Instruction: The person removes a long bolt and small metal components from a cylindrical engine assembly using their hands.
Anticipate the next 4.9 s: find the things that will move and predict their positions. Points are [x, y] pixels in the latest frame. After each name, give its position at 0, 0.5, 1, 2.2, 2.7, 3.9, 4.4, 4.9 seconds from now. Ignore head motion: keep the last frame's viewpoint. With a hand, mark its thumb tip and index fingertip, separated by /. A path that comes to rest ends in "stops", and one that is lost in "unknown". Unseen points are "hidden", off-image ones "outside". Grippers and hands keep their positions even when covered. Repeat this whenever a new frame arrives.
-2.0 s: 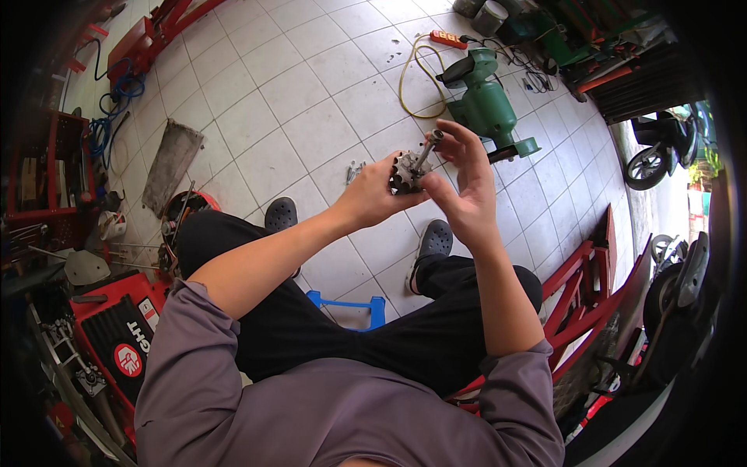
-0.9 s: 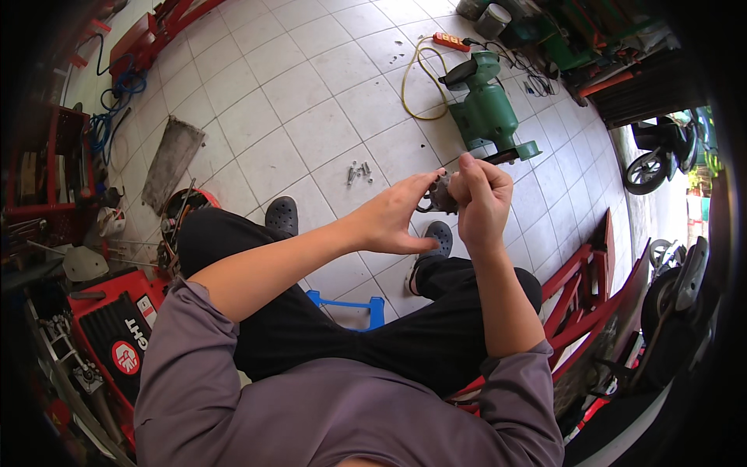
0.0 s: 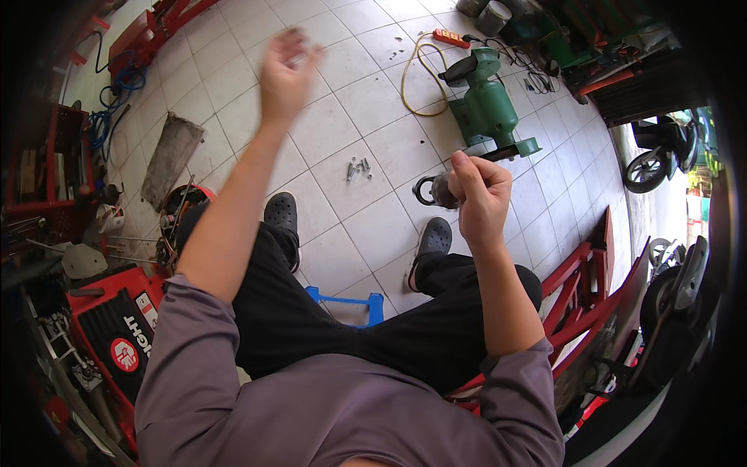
left hand: [325, 62]/[308, 40] [410, 144]/[413, 129] [438, 240]/[446, 182] [441, 229]/[454, 181] [343, 84]/[336, 55] [432, 226]/[439, 176] [361, 101]/[356, 73] [431, 228]/[447, 179]
right hand: [456, 156]/[466, 197] [464, 155]/[470, 195] [445, 167]/[445, 202] [466, 162]/[465, 199] [447, 170]/[460, 212] [453, 168]/[459, 208] [449, 169]/[462, 211] [460, 168]/[466, 208]

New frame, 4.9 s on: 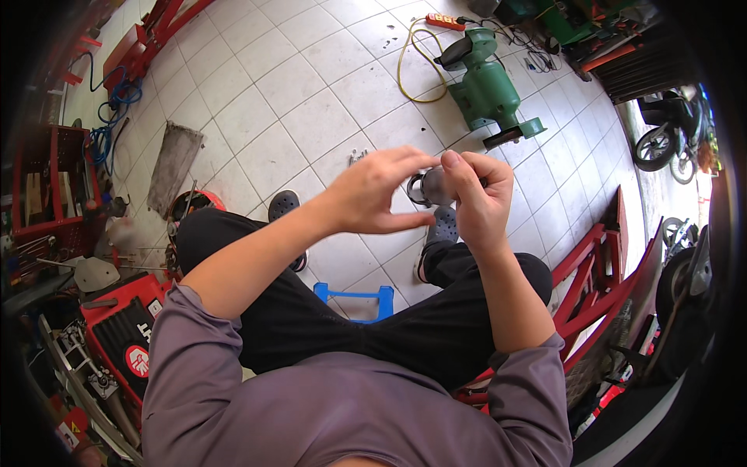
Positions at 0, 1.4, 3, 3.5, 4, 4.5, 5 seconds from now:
cylindrical metal assembly with sprocket: [428, 187] [428, 190] [441, 191] [425, 201] [411, 178] [406, 166] [400, 159]
long steel bolt: hidden hidden [458, 190] [444, 200] [456, 160] [456, 149] [451, 144]
left hand: [424, 219]/[438, 165] [435, 234]/[441, 159] [349, 102]/[352, 83] [440, 231]/[434, 192] [422, 199]/[413, 177] [413, 185]/[403, 165] [407, 180]/[397, 156]
right hand: [445, 153]/[457, 197] [444, 160]/[433, 187] [475, 146]/[486, 193] [485, 148]/[483, 187] [475, 138]/[489, 159] [495, 137]/[491, 127] [494, 129]/[492, 121]

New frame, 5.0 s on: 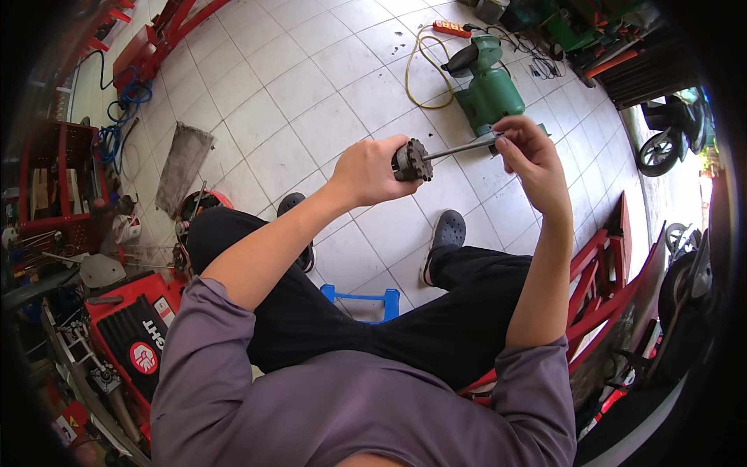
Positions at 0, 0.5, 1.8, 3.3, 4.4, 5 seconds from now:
cylindrical metal assembly with sprocket: [410, 162] [414, 211] [433, 190] [374, 161] [365, 165] [406, 168]
long steel bolt: [460, 148] [455, 136] hidden [358, 126] hidden [382, 109]
left hand: [417, 183]/[407, 159] [432, 181]/[447, 196] [447, 219]/[446, 153] [373, 127]/[364, 145] [355, 76]/[350, 127] [367, 84]/[397, 87]
right hand: [501, 134]/[498, 127] [496, 101]/[470, 108] [490, 154]/[470, 177] [392, 183]/[387, 150] [383, 171]/[398, 138] [376, 173]/[386, 150]

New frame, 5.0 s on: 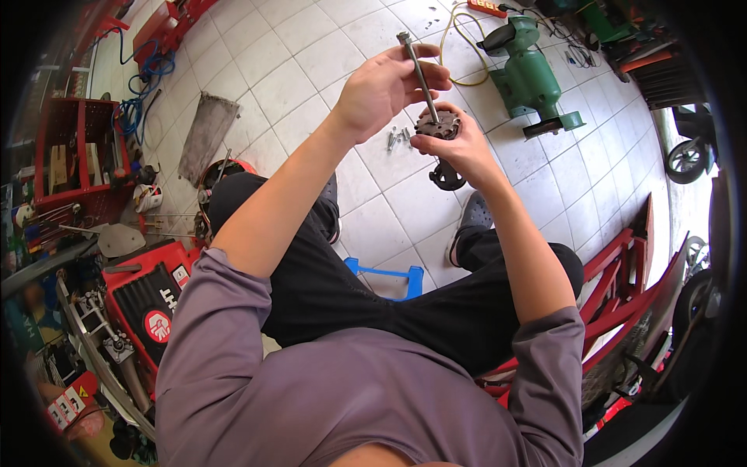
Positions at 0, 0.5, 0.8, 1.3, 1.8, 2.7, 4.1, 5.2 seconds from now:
cylindrical metal assembly with sprocket: [441, 140] [461, 131] [480, 127] [496, 130] [495, 128] stops
long steel bolt: [419, 77] [428, 76] [438, 95] [448, 99] [447, 98] [448, 98] [445, 98] [445, 92]
left hand: [405, 49]/[436, 56] [395, 45]/[404, 35] [400, 66]/[399, 68] [407, 83]/[406, 78] [405, 81]/[403, 80] [407, 77]/[408, 77] [403, 83]/[399, 83] [403, 74]/[405, 69]
right hand: [411, 143]/[422, 120] [430, 140]/[445, 115] [464, 145]/[479, 117] [483, 147]/[495, 112] [485, 146]/[497, 114] [489, 144]/[501, 113] stops

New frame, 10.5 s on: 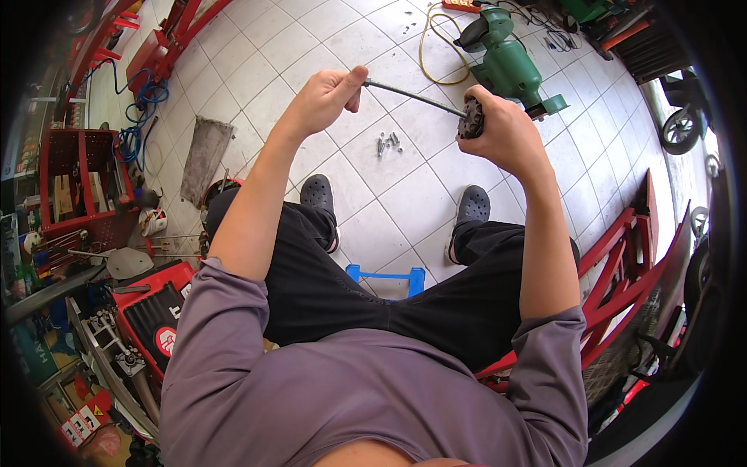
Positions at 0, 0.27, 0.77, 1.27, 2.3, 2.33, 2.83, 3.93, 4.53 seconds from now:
cylindrical metal assembly with sprocket: [472, 119] [476, 118] [466, 123] [475, 115] [473, 118] [475, 119] [478, 118] [480, 126] [438, 149]
long steel bolt: [414, 97] [417, 95] [409, 98] [418, 88] [414, 95] [419, 96] [419, 94] [459, 60] [437, 56]
left hand: [368, 86]/[362, 94] [369, 82]/[370, 78] [363, 65]/[361, 86] [366, 71]/[370, 69] [367, 80]/[369, 82] [368, 80]/[370, 83] [366, 69]/[368, 79] [362, 68]/[366, 50] [436, 138]/[434, 93]
right hand: [468, 138]/[476, 107] [472, 135]/[481, 105] [462, 141]/[468, 105] [468, 134]/[477, 100] [470, 137]/[480, 106] [470, 137]/[480, 107] [473, 135]/[482, 104] [449, 116]/[460, 98] [445, 93]/[416, 106]

